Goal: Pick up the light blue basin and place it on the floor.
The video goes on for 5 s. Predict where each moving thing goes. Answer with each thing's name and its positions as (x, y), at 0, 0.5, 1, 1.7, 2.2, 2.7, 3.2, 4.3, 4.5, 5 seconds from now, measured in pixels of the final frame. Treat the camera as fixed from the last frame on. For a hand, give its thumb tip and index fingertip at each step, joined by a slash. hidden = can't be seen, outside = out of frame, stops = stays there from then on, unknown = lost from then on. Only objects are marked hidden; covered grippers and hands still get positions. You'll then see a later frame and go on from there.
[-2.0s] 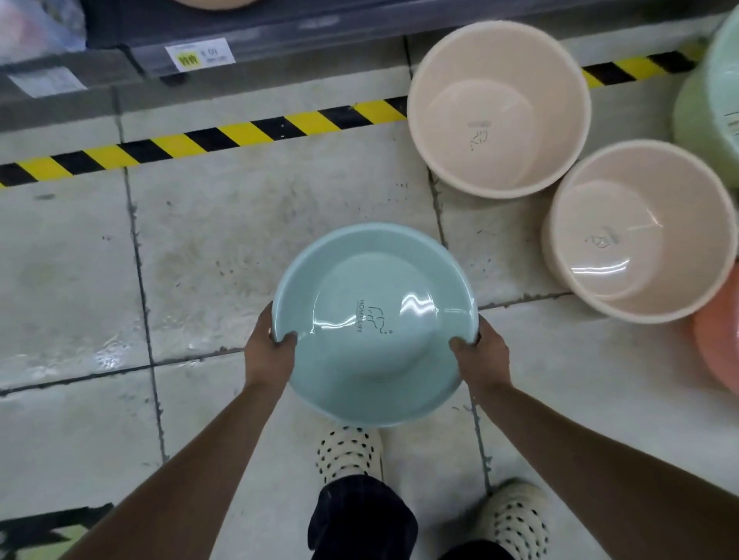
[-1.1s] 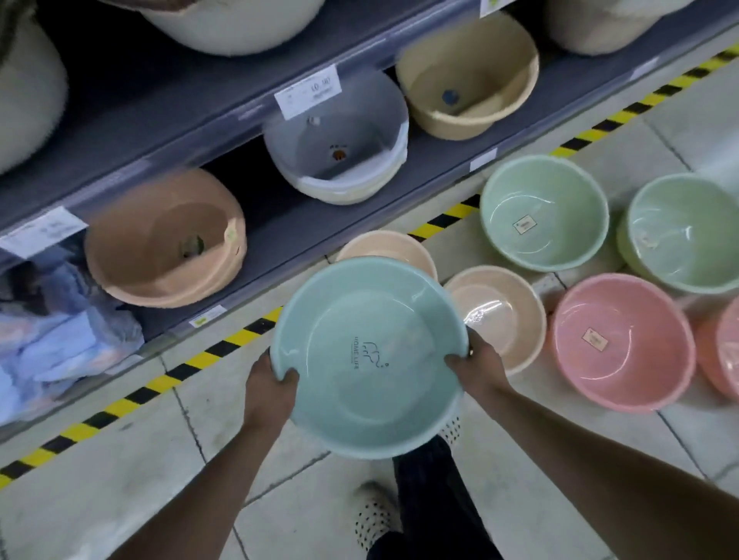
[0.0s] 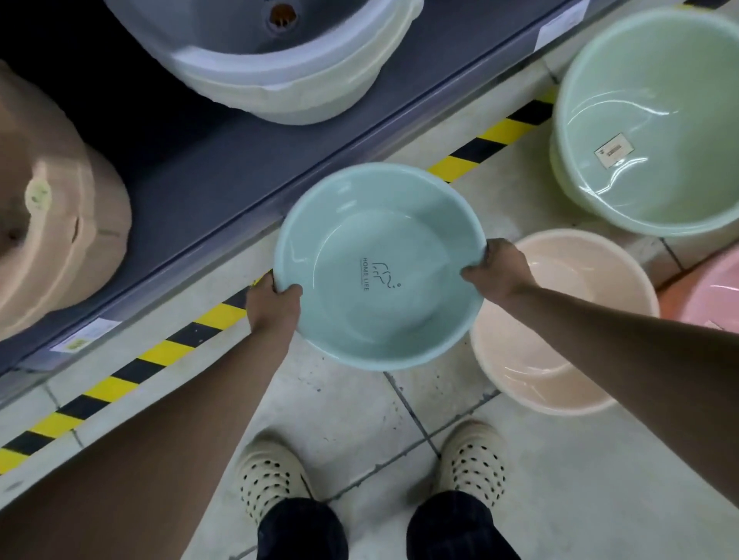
light blue basin with elephant print: (380, 267) (379, 267) (449, 294) (620, 342) (561, 342) (569, 373) hidden hidden outside outside
left hand: (298, 289)/(297, 283) (302, 291)/(297, 281) (343, 272)/(343, 276) (552, 289)/(554, 284) (506, 294)/(508, 293) (518, 309)/(525, 306) unknown
right hand: (471, 274)/(472, 271) (462, 275)/(468, 243) (567, 341)/(583, 299) (702, 427)/(710, 406) (629, 415)/(637, 397) (639, 460)/(644, 431) unknown

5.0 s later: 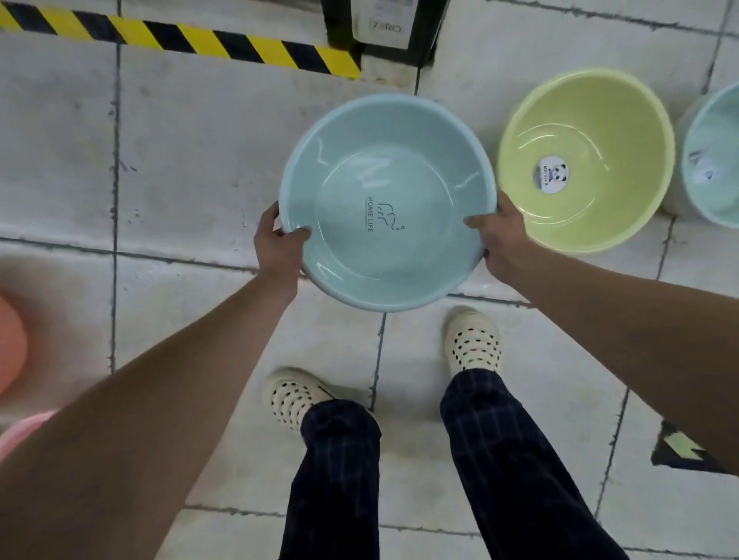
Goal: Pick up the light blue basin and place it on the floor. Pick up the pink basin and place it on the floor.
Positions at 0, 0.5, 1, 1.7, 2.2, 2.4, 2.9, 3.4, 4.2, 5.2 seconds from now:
pink basin: (23, 433) (23, 433) (23, 433) (23, 433) (23, 433) (23, 433) (116, 459) (140, 437) outside outside
left hand: (308, 236)/(287, 205) (322, 224)/(307, 198) (191, 223)/(194, 216) unknown
right hand: (467, 229)/(469, 193) (455, 213)/(459, 190) (386, 183)/(383, 155) unknown

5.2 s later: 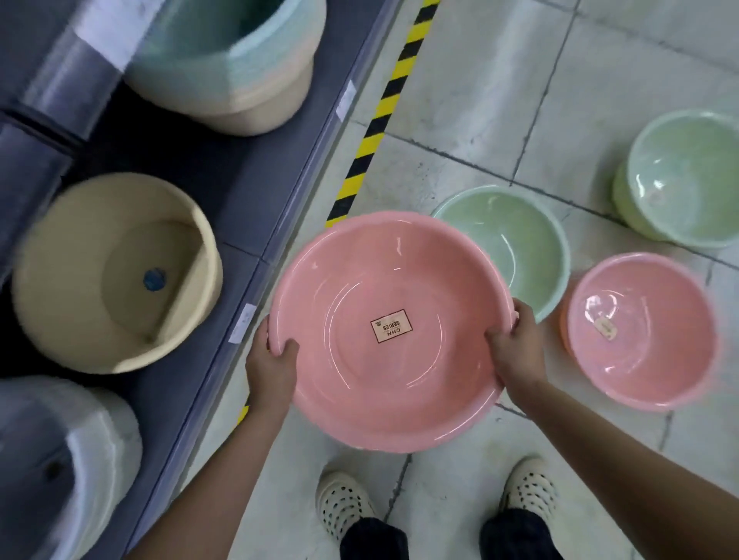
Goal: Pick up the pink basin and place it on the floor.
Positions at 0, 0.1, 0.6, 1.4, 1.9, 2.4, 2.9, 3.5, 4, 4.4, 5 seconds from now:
pink basin: (391, 331) (418, 318) (532, 284) (495, 281) (479, 273) (512, 265) (689, 302) (616, 343) (625, 333) (722, 277) outside
left hand: (293, 343)/(285, 317) (312, 317)/(303, 287) (455, 227)/(441, 198) (450, 230)/(442, 222) (438, 230)/(433, 219) (484, 205)/(485, 204) (678, 224)/(683, 205) (609, 280)/(613, 267) (625, 259)/(651, 257) (724, 166)/(732, 162) outside
right hand: (493, 332)/(504, 301) (534, 326)/(550, 292) (689, 312)/(705, 281) (574, 316)/(585, 318) (540, 313)/(546, 319) (600, 306)/(599, 301) outside (662, 405)/(669, 409) (687, 398)/(701, 404) outside outside

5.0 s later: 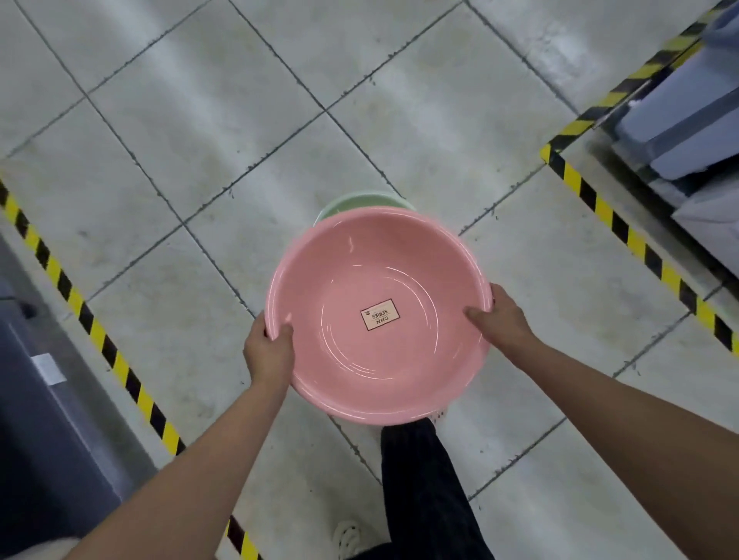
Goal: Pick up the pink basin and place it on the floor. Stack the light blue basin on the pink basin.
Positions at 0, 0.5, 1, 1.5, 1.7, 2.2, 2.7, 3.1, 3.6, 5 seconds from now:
pink basin: (379, 315) (366, 261) (369, 257) (418, 264) (506, 265) outside outside outside outside (726, 414)
left hand: (288, 327)/(286, 312) (300, 271)/(302, 256) (310, 260)/(307, 247) (351, 243)/(353, 233) (425, 222)/(435, 207) outside outside outside (703, 375)/(693, 358) outside
right hand: (467, 308)/(476, 285) (430, 269)/(434, 259) (422, 271)/(432, 261) (492, 290)/(501, 275) (600, 320)/(613, 301) outside outside outside outside outside

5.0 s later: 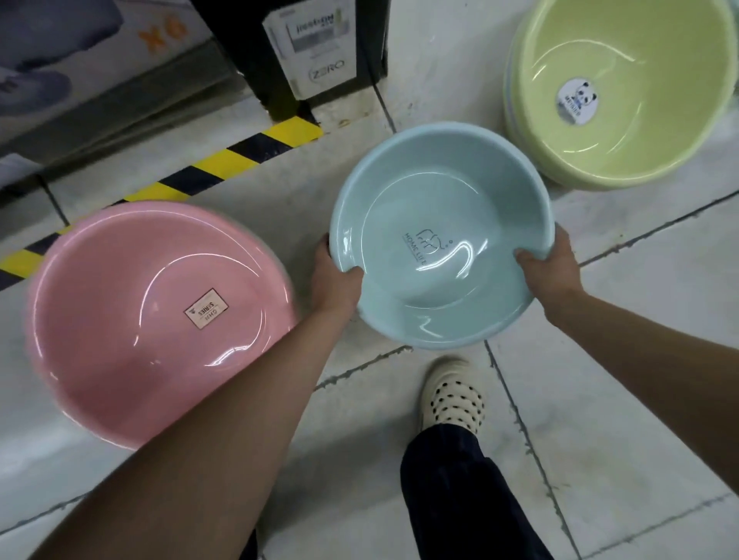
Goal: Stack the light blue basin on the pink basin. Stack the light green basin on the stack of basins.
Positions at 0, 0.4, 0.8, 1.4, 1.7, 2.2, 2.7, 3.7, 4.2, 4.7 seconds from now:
light blue basin with elephant print: (441, 234) (423, 230) (223, 300) (187, 320) (197, 321) (186, 327) (162, 335) stops
light yellow-green basin with panda sticker: (620, 83) (620, 83) (620, 83) (620, 83) (620, 83) (620, 83) (620, 83) (620, 83) (591, 97) (588, 109)
left hand: (356, 270)/(342, 241) (298, 265)/(296, 231) outside (36, 404)/(21, 419) (58, 398)/(51, 411) (56, 401)/(49, 382) (10, 409)/(43, 343) outside (577, 71)/(521, 72) (529, 109)/(522, 80)
right hand: (519, 251)/(543, 224) (527, 256)/(532, 219) (313, 313)/(317, 284) (239, 334)/(258, 332) (244, 326)/(264, 329) (238, 322)/(266, 304) (621, 349)/(602, 297) outside outside outside

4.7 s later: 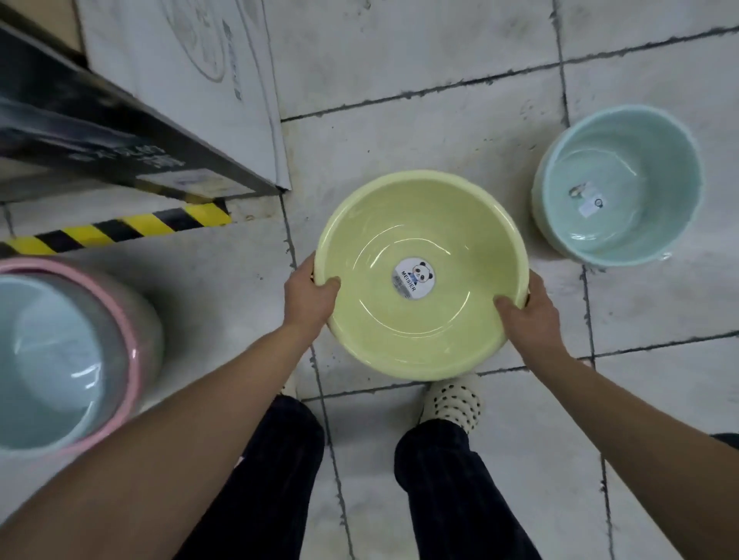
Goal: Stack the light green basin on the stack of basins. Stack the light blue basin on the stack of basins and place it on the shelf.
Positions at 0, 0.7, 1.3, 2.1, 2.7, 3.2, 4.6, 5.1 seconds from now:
light yellow-green basin with panda sticker: (420, 275) (81, 373) outside (15, 365) outside outside hidden hidden
small light blue basin with sticker: (619, 186) (619, 186) (619, 186) (619, 186) (619, 186) (619, 186) (618, 189) (646, 181)
left hand: (335, 280)/(336, 257) outside outside outside outside (113, 442)/(110, 408) (562, 198)/(538, 170) (565, 209)/(555, 180)
right hand: (501, 298)/(517, 269) (65, 355)/(68, 282) outside (49, 312)/(62, 282) outside/(14, 289) (329, 349)/(370, 302) (651, 239)/(675, 240) (720, 252)/(736, 220)

